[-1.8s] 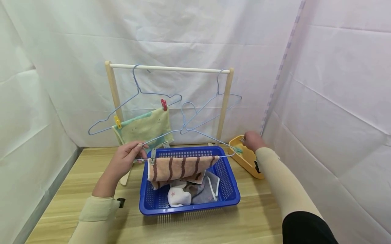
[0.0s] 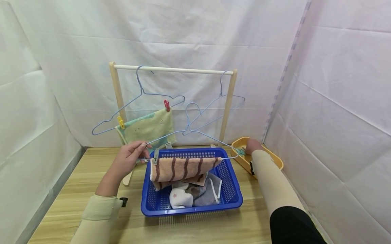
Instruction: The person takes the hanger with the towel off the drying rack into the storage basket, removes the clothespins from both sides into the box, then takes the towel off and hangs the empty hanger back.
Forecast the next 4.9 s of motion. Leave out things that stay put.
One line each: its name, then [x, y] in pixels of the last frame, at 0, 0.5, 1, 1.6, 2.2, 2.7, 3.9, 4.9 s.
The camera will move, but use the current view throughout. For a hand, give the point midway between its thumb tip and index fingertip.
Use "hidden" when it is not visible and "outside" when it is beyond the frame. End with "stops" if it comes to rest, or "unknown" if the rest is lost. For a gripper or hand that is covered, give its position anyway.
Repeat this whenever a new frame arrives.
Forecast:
gray clothespin: [156, 156] [156, 155] [156, 155] [155, 155] [156, 156] [155, 155] [154, 155] [159, 147]
right hand: [248, 151] [250, 143] [237, 125] [185, 147] [156, 150] [152, 152] [150, 153] [156, 147]

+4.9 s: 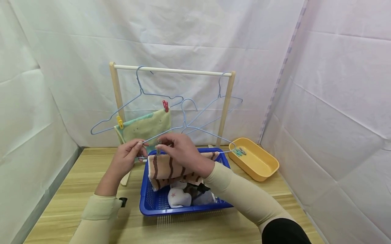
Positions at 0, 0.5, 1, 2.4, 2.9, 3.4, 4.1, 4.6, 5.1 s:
gray clothespin: [159, 146] [163, 143] [173, 141] [238, 123] [243, 128] [243, 133] [247, 146] [246, 149] [246, 149]
right hand: [155, 146] [160, 146] [172, 141] [236, 121] [241, 128] [244, 136] [250, 150] stops

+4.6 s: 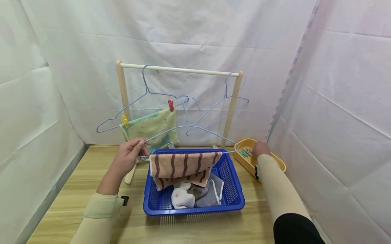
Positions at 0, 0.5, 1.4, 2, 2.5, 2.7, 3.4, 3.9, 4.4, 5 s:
right hand: [256, 153] [256, 154] [247, 127] [203, 142] [183, 158] [182, 159] [182, 159] [182, 156] [184, 153] [186, 147]

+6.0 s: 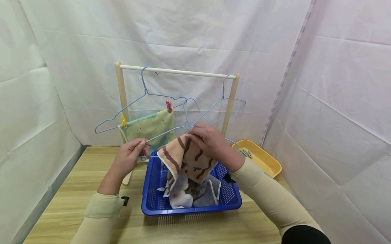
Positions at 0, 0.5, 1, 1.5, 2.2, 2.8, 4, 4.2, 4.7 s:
light blue wire hanger: [186, 131] [186, 129] [186, 129] [182, 129] [177, 130] [174, 132] [184, 127] [186, 128] [187, 132]
peach towel with brown stripes: [186, 161] [189, 161] [190, 160] [193, 156] [196, 147] [199, 141] [208, 139] [208, 144] [201, 162]
right hand: [187, 137] [188, 134] [189, 132] [191, 125] [197, 113] [205, 105] [219, 101] [215, 109] [200, 132]

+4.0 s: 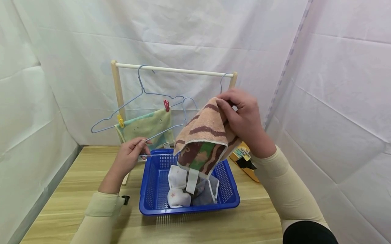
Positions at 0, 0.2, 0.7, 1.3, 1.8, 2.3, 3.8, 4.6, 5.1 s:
peach towel with brown stripes: [206, 138] [206, 144] [199, 161] [187, 172] [179, 175] [175, 181] [180, 171] [185, 178] [185, 178]
right hand: [216, 100] [213, 108] [197, 131] [180, 148] [167, 160] [166, 174] [168, 188] [202, 155] [218, 157]

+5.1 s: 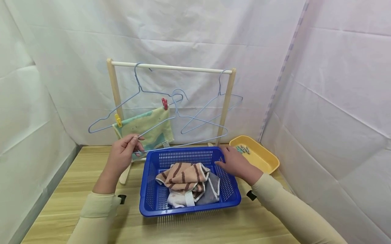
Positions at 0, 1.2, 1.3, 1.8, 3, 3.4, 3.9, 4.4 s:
light blue wire hanger: [178, 127] [172, 121] [170, 119] [158, 105] [186, 95] [188, 101] stops
left hand: [139, 140] [130, 136] [128, 136] [114, 125] [149, 105] [154, 111] [157, 116] [158, 117]

